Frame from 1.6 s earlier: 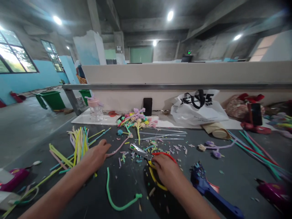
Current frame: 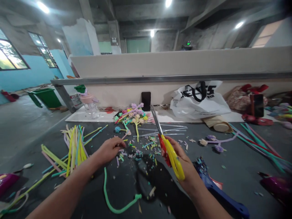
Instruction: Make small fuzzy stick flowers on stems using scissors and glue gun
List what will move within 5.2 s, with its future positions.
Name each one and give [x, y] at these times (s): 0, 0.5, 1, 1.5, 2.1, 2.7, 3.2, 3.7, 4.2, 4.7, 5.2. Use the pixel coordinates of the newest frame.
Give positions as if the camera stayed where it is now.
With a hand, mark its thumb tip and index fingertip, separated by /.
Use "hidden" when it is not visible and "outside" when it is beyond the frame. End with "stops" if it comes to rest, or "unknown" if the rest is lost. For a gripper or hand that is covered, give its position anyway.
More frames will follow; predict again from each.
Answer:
red and yellow scissors: [164, 143] [175, 146] [164, 155] [180, 154] [154, 163] [146, 171] [148, 172] [147, 172] [147, 174] stops
short purple fuzzy piece: hidden hidden [127, 154] [120, 145] [122, 143] hidden hidden hidden [165, 147] [163, 146] [158, 141]
left hand: [119, 149]/[125, 149] [122, 158]/[122, 160] [130, 151]/[129, 150] [123, 138]/[120, 144] [123, 141]/[121, 148] [136, 148]/[133, 149] [162, 139]/[161, 140] [164, 147]/[163, 148] [169, 152]/[166, 151] [170, 153]/[169, 150] [165, 148]/[165, 143]
right hand: [167, 148]/[165, 138] [172, 155]/[169, 141] [161, 167]/[159, 151] [172, 152]/[169, 140] [162, 172]/[152, 156] [157, 184]/[149, 172] [155, 185]/[150, 173] [154, 185]/[150, 174] [155, 185]/[150, 174] [153, 185]/[148, 169] [166, 156]/[161, 156]

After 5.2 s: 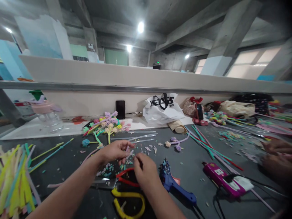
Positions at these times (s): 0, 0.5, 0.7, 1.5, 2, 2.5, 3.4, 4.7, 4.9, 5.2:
red and yellow scissors: [118, 187] [118, 187] [118, 187] [118, 187] [118, 187] [116, 186] [120, 174] [133, 159] [135, 157] [136, 156]
short purple fuzzy piece: [127, 148] [132, 157] [131, 157] [138, 155] [135, 152] [110, 148] [86, 134] [122, 170] [122, 169] [123, 165]
left hand: [133, 155]/[135, 149] [130, 163]/[139, 147] [130, 164]/[139, 147] [128, 158]/[129, 156] [134, 152]/[131, 155] [113, 149]/[109, 152] [85, 137]/[85, 139] [123, 170]/[120, 182] [120, 173]/[121, 176] [120, 162]/[123, 164]
right hand: [134, 162]/[131, 164] [134, 156]/[134, 159] [132, 157]/[133, 158] [140, 151]/[140, 156] [140, 151]/[138, 154] [126, 178]/[125, 174] [127, 187]/[121, 172] [123, 168]/[129, 152] [125, 166]/[131, 150] [127, 163]/[132, 148]

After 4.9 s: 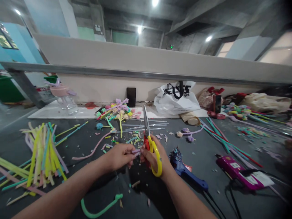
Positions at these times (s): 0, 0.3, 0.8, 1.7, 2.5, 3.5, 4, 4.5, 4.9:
red and yellow scissors: [150, 142] [151, 142] [151, 144] [148, 145] [140, 150] [140, 150] [141, 152] [142, 154] [142, 163]
short purple fuzzy piece: [136, 152] [137, 149] [137, 156] [138, 156] [124, 132] [126, 134] [126, 135] [116, 128] [126, 141]
left hand: [135, 155]/[135, 159] [135, 146]/[137, 148] [138, 154]/[138, 162] [137, 155]/[135, 161] [125, 136]/[124, 137] [123, 139]/[126, 137] [124, 139]/[125, 140] [118, 130]/[117, 132] [129, 144]/[127, 147]
right hand: [140, 150]/[145, 136] [141, 148]/[146, 135] [139, 151]/[145, 135] [138, 151]/[143, 136] [139, 157]/[138, 142] [140, 157]/[138, 142] [139, 157]/[137, 149] [148, 163]/[141, 147] [144, 156]/[139, 154]

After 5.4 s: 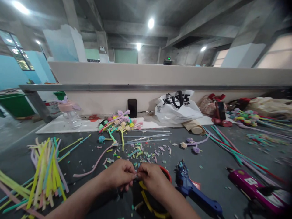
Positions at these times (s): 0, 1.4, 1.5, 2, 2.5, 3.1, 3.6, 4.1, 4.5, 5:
short purple fuzzy piece: [136, 175] [136, 168] [138, 170] [132, 175] [131, 176] [134, 172] [143, 163] [142, 161] [144, 159] [151, 153]
short green fuzzy piece: hidden hidden hidden hidden hidden hidden [142, 159] [140, 163] [142, 160] [150, 154]
left hand: [138, 178]/[134, 180] [138, 171]/[135, 173] [136, 171]/[135, 173] [142, 149]/[140, 150] [138, 143]/[137, 145] [141, 143]/[138, 144] [145, 163]/[140, 162] [144, 163]/[141, 169] [138, 163]/[144, 164] [137, 155]/[139, 154]
right hand: [140, 174]/[138, 178] [138, 168]/[138, 170] [138, 171]/[137, 173] [134, 176]/[133, 179] [134, 180]/[129, 180] [136, 173]/[134, 175] [141, 162]/[142, 164] [142, 160]/[143, 164] [146, 157]/[146, 162] [154, 150]/[155, 155]

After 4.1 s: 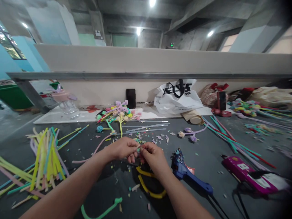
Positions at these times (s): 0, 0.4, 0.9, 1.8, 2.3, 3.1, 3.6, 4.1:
short purple fuzzy piece: [140, 149] [142, 147] [149, 141] [153, 139] [138, 150] hidden hidden hidden
short green fuzzy piece: [138, 150] [140, 148] [148, 142] [151, 140] [136, 152] hidden hidden hidden
left hand: [142, 150]/[138, 156] [136, 150]/[142, 151] [136, 143]/[137, 142] [144, 146]/[145, 146] [138, 149]/[137, 148] [115, 156]/[116, 159] [78, 147]/[80, 150] outside/[8, 189]
right hand: [140, 148]/[141, 152] [143, 145]/[144, 149] [152, 139]/[153, 143] [155, 137]/[156, 140] [139, 147]/[141, 151] [132, 163]/[124, 163] [138, 153]/[136, 154] [141, 149]/[139, 148]

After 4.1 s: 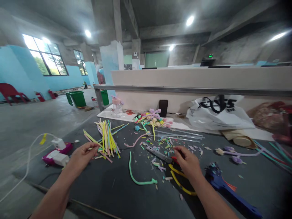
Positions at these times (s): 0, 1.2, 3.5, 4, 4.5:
green fuzzy stem with bud: [137, 182] [140, 153] hidden hidden hidden
blue glue gun: [228, 192] [228, 192] [231, 170] [224, 173] [170, 153]
left hand: [100, 147]/[99, 146] [165, 156]/[164, 160] unknown
right hand: [175, 151]/[173, 150] [172, 155]/[170, 154] [239, 174]/[229, 168] [230, 179]/[223, 168] [178, 160]/[177, 163]

